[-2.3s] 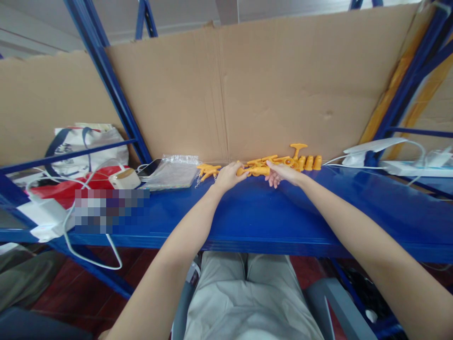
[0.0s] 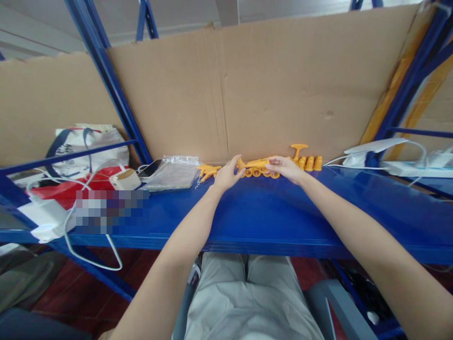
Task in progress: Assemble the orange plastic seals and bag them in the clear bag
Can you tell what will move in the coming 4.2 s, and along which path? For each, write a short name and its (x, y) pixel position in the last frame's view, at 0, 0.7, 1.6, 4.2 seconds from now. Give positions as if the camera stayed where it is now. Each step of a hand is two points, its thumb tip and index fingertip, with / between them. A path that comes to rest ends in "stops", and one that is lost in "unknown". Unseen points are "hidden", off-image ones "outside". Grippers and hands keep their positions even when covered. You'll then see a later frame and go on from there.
orange T-handle corkscrew: (242, 165) (248, 156) (247, 163) hidden
orange T-handle corkscrew: hidden (211, 169) (217, 175) (242, 176)
left hand: (242, 169)/(241, 158) (220, 178)/(218, 170) (220, 175)/(222, 168) (240, 180)/(240, 173)
right hand: (263, 166)/(264, 163) (254, 163)/(252, 158) (255, 164)/(253, 159) unknown

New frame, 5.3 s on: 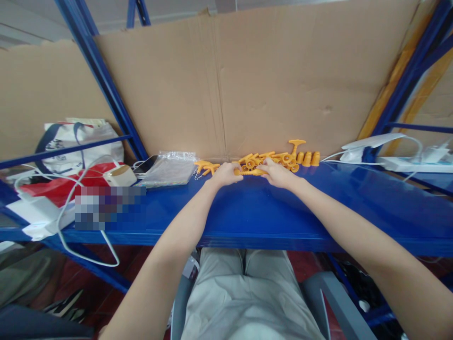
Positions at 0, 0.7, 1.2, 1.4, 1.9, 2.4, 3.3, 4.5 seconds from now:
orange T-handle corkscrew: (240, 172) (241, 170) (240, 169) (240, 169) (240, 169) (240, 168) (240, 168) (238, 151)
orange plastic sleeve: (262, 171) (262, 170) (259, 167) (259, 168) (259, 168) (259, 167) (259, 167) (247, 151)
left hand: (238, 176)/(240, 172) (238, 175)/(240, 168) (242, 173)/(240, 168) (244, 172)/(240, 168) (244, 171)/(239, 166) (245, 170)/(238, 166) (245, 170)/(239, 165) (219, 172)/(218, 172)
right hand: (261, 174)/(254, 169) (258, 176)/(253, 168) (260, 168)/(262, 170) (259, 163)/(264, 172) (260, 169)/(263, 169) (260, 170)/(260, 167) (259, 159)/(264, 172) (244, 156)/(244, 150)

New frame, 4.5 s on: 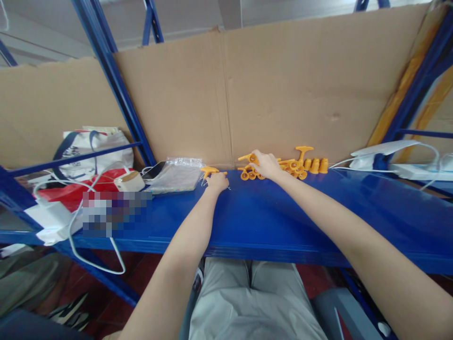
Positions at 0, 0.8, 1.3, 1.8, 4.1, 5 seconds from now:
orange T-handle corkscrew: (245, 158) (243, 168) (244, 167) (244, 167) (244, 167) hidden
orange plastic sleeve: (255, 158) (252, 169) hidden hidden hidden hidden
orange T-handle corkscrew: (221, 178) (225, 182) (225, 182) (225, 183) (241, 186) (248, 176)
orange plastic sleeve: (323, 166) (323, 166) (323, 166) (318, 166) (299, 178) (270, 179)
left hand: (225, 178)/(224, 178) (226, 181)/(225, 180) (227, 183)/(227, 180) (227, 183)/(226, 180) (232, 188)/(237, 186) (245, 179)/(248, 173)
right hand: (251, 163)/(251, 156) (249, 173)/(247, 164) (309, 147)/(306, 145) (312, 170)/(315, 163) (296, 183)/(297, 179) (268, 181)/(262, 177)

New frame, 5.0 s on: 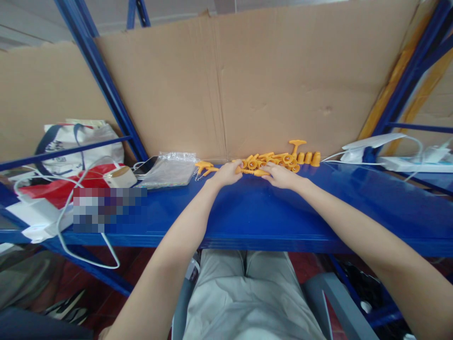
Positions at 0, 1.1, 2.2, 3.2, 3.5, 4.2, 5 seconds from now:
orange T-handle corkscrew: (242, 170) (244, 172) (244, 171) (244, 170) (244, 170) (266, 156) (245, 144)
orange plastic sleeve: (263, 173) (263, 171) (262, 170) (262, 169) (262, 169) (276, 158) (256, 146)
orange T-handle corkscrew: hidden hidden hidden hidden hidden (210, 170) (224, 178)
left hand: (239, 174)/(242, 168) (246, 176)/(242, 172) (247, 174)/(241, 170) (249, 173)/(242, 170) (249, 173)/(243, 170) (215, 176)/(212, 172) (227, 177)/(228, 180)
right hand: (262, 175)/(256, 171) (264, 172)/(261, 169) (263, 166)/(265, 176) (265, 168)/(267, 174) (264, 166)/(266, 173) (264, 161)/(270, 160) (251, 149)/(254, 143)

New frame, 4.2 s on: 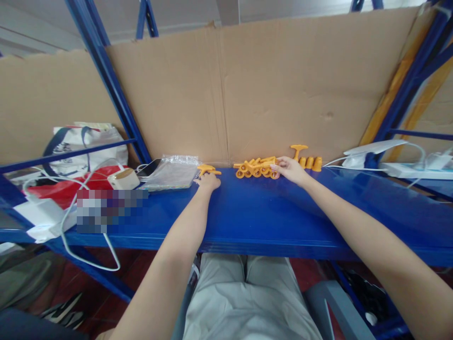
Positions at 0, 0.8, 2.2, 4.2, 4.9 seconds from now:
orange T-handle corkscrew: (268, 161) (246, 148) (247, 160) stops
orange plastic sleeve: (277, 162) (258, 150) hidden hidden hidden
orange T-handle corkscrew: (212, 173) (226, 181) (227, 182) (235, 183) (241, 180)
orange plastic sleeve: (317, 163) (317, 163) (317, 164) (311, 172) (271, 177)
left hand: (216, 179)/(214, 175) (229, 180)/(230, 183) (228, 181)/(230, 184) (227, 187)/(235, 184) (237, 185)/(241, 179)
right hand: (266, 165)/(272, 164) (253, 153)/(256, 147) (312, 168)/(314, 161) (309, 178)/(311, 173) (272, 181)/(269, 177)

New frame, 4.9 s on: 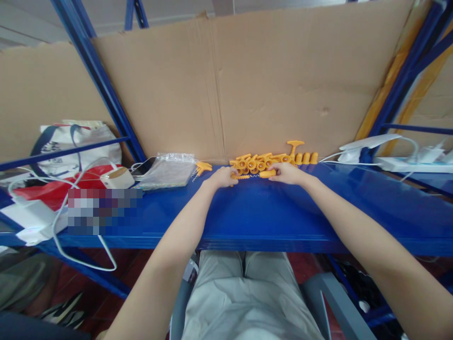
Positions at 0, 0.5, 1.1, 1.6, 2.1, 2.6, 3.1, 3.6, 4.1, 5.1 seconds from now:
orange plastic sleeve: (268, 174) (262, 172) (264, 171) (264, 171) (264, 170) (264, 169) (263, 169) stops
left hand: (234, 182)/(238, 176) (238, 178)/(242, 173) (242, 176)/(243, 173) (242, 175)/(243, 169) stops
right hand: (269, 178)/(266, 174) (261, 176)/(259, 172) (263, 175)/(260, 170) (264, 174)/(264, 168) (267, 159)/(268, 176) (265, 162)/(267, 174) (265, 174)/(263, 165) (263, 170)/(263, 170) (262, 169)/(261, 170) (263, 171)/(260, 160)

